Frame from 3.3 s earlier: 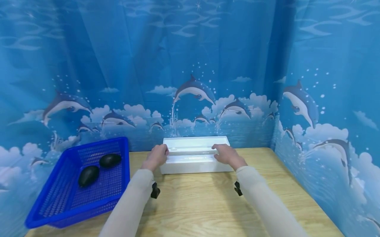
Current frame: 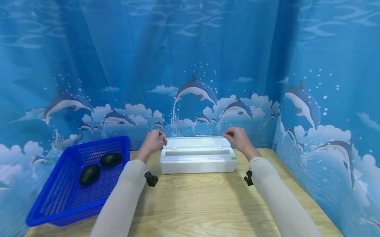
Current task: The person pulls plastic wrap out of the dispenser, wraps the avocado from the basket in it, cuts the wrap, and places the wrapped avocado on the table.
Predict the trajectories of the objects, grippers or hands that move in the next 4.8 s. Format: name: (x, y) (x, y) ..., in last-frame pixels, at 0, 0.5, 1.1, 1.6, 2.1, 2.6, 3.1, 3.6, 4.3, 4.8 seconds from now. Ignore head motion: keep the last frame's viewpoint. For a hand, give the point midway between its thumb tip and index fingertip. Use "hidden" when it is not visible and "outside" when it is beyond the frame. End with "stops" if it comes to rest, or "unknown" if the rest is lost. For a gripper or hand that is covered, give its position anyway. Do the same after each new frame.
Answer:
clear plastic wrap sheet: (196, 143) (196, 140) (196, 138) (196, 136) (197, 134) (197, 132) (197, 130) (197, 129) (196, 127) (197, 134)
left hand: (164, 137) (163, 132) (163, 128) (163, 125) (162, 122) (161, 119) (159, 115) (157, 112) (155, 110) (156, 119)
right hand: (223, 135) (224, 132) (227, 129) (228, 127) (229, 123) (230, 119) (231, 115) (231, 111) (231, 109) (233, 120)

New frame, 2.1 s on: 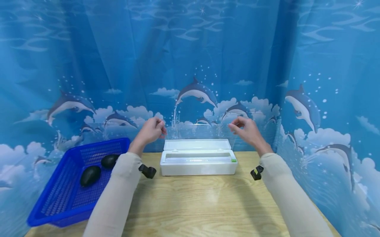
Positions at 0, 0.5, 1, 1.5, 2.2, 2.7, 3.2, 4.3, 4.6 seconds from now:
clear plastic wrap sheet: (197, 136) (197, 134) (198, 132) (197, 131) (197, 130) (197, 136) (198, 156) (198, 184) (199, 186)
left hand: (163, 124) (162, 121) (160, 117) (158, 114) (156, 112) (158, 121) (161, 145) (167, 199) (167, 203)
right hand: (229, 126) (230, 122) (231, 117) (231, 114) (231, 112) (234, 123) (234, 151) (233, 201) (233, 201)

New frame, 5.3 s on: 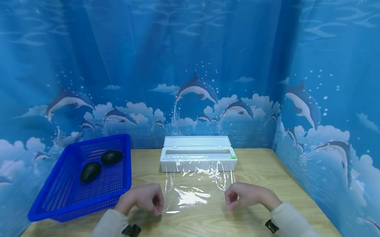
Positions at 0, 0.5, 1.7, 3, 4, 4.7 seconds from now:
clear plastic wrap sheet: (197, 188) (197, 191) (198, 194) (201, 194) stops
left hand: (157, 215) (155, 222) (155, 223) (131, 162) (102, 157) unknown
right hand: (230, 209) (231, 216) (236, 224) (234, 159) (233, 154) (232, 154)

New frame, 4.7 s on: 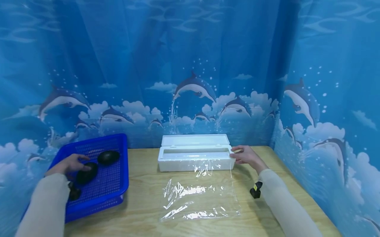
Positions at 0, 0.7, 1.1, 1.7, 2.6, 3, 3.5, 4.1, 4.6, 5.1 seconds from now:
dark green avocado: (87, 171) (87, 169) (92, 160) (109, 153) (147, 159) (161, 166) (182, 174) (198, 186) (200, 188) (199, 189)

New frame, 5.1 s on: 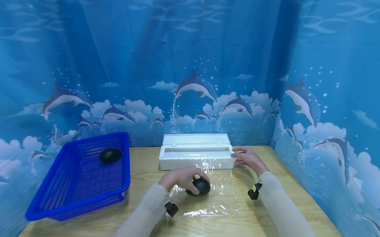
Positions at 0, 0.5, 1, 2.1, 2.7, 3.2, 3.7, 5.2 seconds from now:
clear plastic wrap sheet: (205, 197) (205, 197) (205, 197) (205, 197) (205, 197) (205, 197) (201, 196) (201, 179)
left hand: (203, 189) (204, 189) (203, 186) (204, 187) (196, 186) (185, 213) (178, 219) (178, 193)
right hand: (231, 153) (232, 153) (231, 153) (231, 154) (234, 159) (219, 199) (217, 207) (222, 196)

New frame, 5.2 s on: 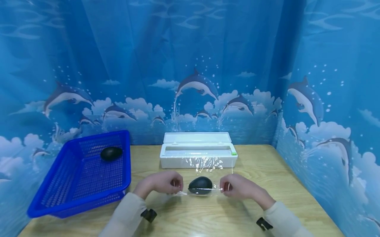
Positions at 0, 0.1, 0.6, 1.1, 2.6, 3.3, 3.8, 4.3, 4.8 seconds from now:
dark green avocado: (201, 185) (201, 185) (201, 185) (201, 185) (201, 185) (200, 180) (201, 174) stops
clear plastic wrap sheet: (201, 179) (201, 178) (201, 176) (201, 176) (202, 173) (202, 170) (201, 169) stops
left hand: (179, 192) (179, 189) (181, 181) (182, 179) (202, 182) (199, 179) (199, 177) stops
right hand: (223, 195) (224, 192) (223, 183) (220, 181) (206, 185) (201, 182) (200, 176) stops

